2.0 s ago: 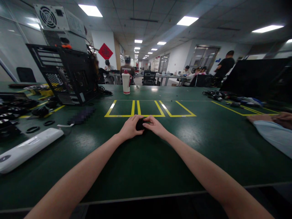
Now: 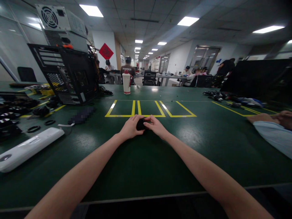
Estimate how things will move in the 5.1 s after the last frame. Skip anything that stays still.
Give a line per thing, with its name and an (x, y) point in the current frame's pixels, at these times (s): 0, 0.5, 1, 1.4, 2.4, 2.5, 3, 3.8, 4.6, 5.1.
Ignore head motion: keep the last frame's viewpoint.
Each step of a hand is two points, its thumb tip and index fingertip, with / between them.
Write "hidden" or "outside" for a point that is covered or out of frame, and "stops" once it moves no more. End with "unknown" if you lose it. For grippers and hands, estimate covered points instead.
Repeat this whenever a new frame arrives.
black cylindrical lens barrel: (140, 125) (140, 125) (140, 125) (140, 125) (135, 122) (135, 122) (135, 122) (120, 169) (57, 207) hidden
black lens ring: hidden hidden hidden hidden (149, 128) (151, 131) (154, 128) (139, 175) hidden hidden
left hand: (144, 130)/(145, 118) (143, 130)/(145, 118) (144, 130)/(145, 118) (144, 130)/(145, 118) (140, 127)/(138, 118) (140, 127)/(137, 117) (140, 126)/(137, 116) (123, 182)/(132, 155) unknown
right hand: (144, 123)/(145, 121) (144, 124)/(145, 121) (144, 126)/(144, 120) (144, 125)/(144, 119) (148, 135)/(144, 124) (152, 139)/(146, 125) (153, 133)/(152, 126) (136, 186)/(129, 167) outside/(66, 192) (159, 166)/(154, 156)

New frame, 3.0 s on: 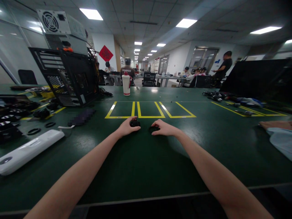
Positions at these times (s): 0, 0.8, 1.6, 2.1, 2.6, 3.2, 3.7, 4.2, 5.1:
black cylindrical lens barrel: (135, 123) (120, 171) (58, 209) hidden hidden (140, 128) (137, 128) stops
black lens ring: (154, 129) (139, 177) hidden hidden hidden hidden hidden hidden hidden
left hand: (140, 128)/(137, 117) (124, 183)/(132, 156) unknown
right hand: (153, 134)/(152, 127) (136, 187)/(129, 169) outside/(66, 194) (159, 167)/(154, 157) (171, 152)/(166, 145) (142, 128)/(141, 123) (143, 129)/(142, 124) (143, 132)/(141, 125) (143, 132)/(142, 126)

